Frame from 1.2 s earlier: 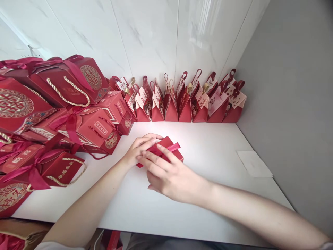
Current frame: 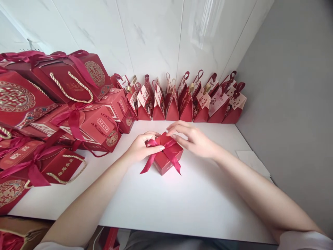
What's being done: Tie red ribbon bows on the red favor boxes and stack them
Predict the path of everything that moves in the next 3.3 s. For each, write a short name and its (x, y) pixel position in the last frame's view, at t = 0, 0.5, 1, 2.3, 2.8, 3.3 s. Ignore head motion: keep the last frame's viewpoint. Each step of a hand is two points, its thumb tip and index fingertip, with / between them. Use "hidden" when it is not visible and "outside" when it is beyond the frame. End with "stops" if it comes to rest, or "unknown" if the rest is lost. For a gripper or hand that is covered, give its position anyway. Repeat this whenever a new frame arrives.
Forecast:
small red favor box with ribbon bow: (166, 153) (166, 156) (169, 157) (170, 158) stops
left hand: (165, 147)/(154, 149) (158, 158)/(161, 141) (156, 156)/(146, 163) (158, 162)/(150, 172) (154, 168)/(148, 176) (158, 168)/(157, 173)
right hand: (174, 137)/(168, 138) (176, 135)/(176, 144) (179, 151)/(184, 154) (177, 152)/(185, 155) (177, 152)/(184, 155) (177, 149)/(187, 153)

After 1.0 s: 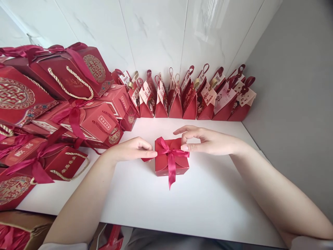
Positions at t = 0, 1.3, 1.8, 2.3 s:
left hand: (158, 155)/(148, 162) (160, 162)/(152, 171) (156, 168)/(151, 175) (160, 167)/(160, 172)

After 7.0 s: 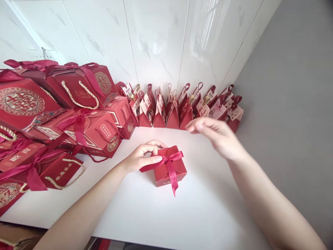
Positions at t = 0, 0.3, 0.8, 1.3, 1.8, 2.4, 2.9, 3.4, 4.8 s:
small red favor box with ribbon bow: (169, 166) (165, 160) (168, 164) (167, 165) (166, 165) (166, 166) (167, 165) (166, 165) hidden
left hand: (162, 158)/(153, 162) (159, 153)/(155, 165) (160, 146)/(163, 155) (165, 157)/(149, 158) (163, 166)/(159, 158) (161, 170)/(154, 165) stops
right hand: (195, 126)/(189, 130) (160, 190)/(162, 186) (155, 195)/(148, 190) (152, 206)/(147, 209) (174, 153)/(173, 153) (173, 158)/(183, 162) (174, 158)/(182, 164) (174, 159)/(182, 165) (192, 134)/(179, 138)

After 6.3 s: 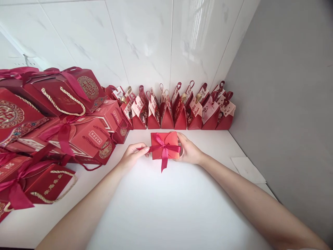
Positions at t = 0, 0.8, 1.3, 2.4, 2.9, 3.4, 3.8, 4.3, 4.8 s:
small red favor box with ribbon bow: (165, 146) (162, 152) (161, 153) (164, 148) (165, 150) (164, 145) (150, 136) (157, 141) (154, 139)
left hand: (149, 148)/(147, 156) (145, 148)/(150, 143) (142, 144)/(149, 135) (157, 159)/(151, 135) (155, 157)/(152, 136) (156, 159)/(149, 135) (142, 139)/(144, 134) (147, 143)/(148, 138) (139, 139)/(148, 136)
right hand: (172, 159)/(170, 134) (168, 169)/(162, 143) (169, 170)/(163, 139) (171, 164)/(171, 132) (172, 160)/(171, 132) (170, 159)/(170, 131) (177, 164)/(176, 157) unknown

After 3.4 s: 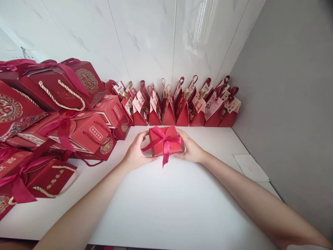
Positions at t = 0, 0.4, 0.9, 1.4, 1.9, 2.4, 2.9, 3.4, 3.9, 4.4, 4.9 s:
small red favor box with ribbon bow: (165, 142) (151, 133) (158, 137) (155, 135) (161, 141) (167, 137) (162, 136) (153, 131) (155, 133) (156, 136) (163, 140)
left hand: (158, 156)/(150, 132) (143, 136)/(145, 131) (148, 139)/(149, 134) (140, 135)/(149, 132) (140, 136)/(157, 135) (157, 147)/(159, 136) (151, 141)/(153, 134) (142, 136)/(153, 134) (139, 133)/(161, 141) (139, 133)/(164, 146) (158, 156)/(156, 138)
right hand: (172, 156)/(172, 128) (180, 161)/(179, 155) unknown

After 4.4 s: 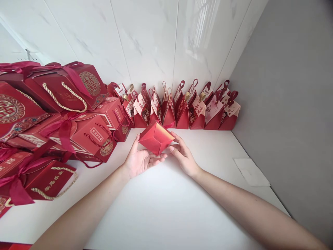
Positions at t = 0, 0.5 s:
small red favor box with ribbon bow: (157, 138) (163, 142)
left hand: (139, 135)/(164, 149) (158, 158)/(157, 140)
right hand: (171, 147)/(171, 133) (179, 139)/(172, 136)

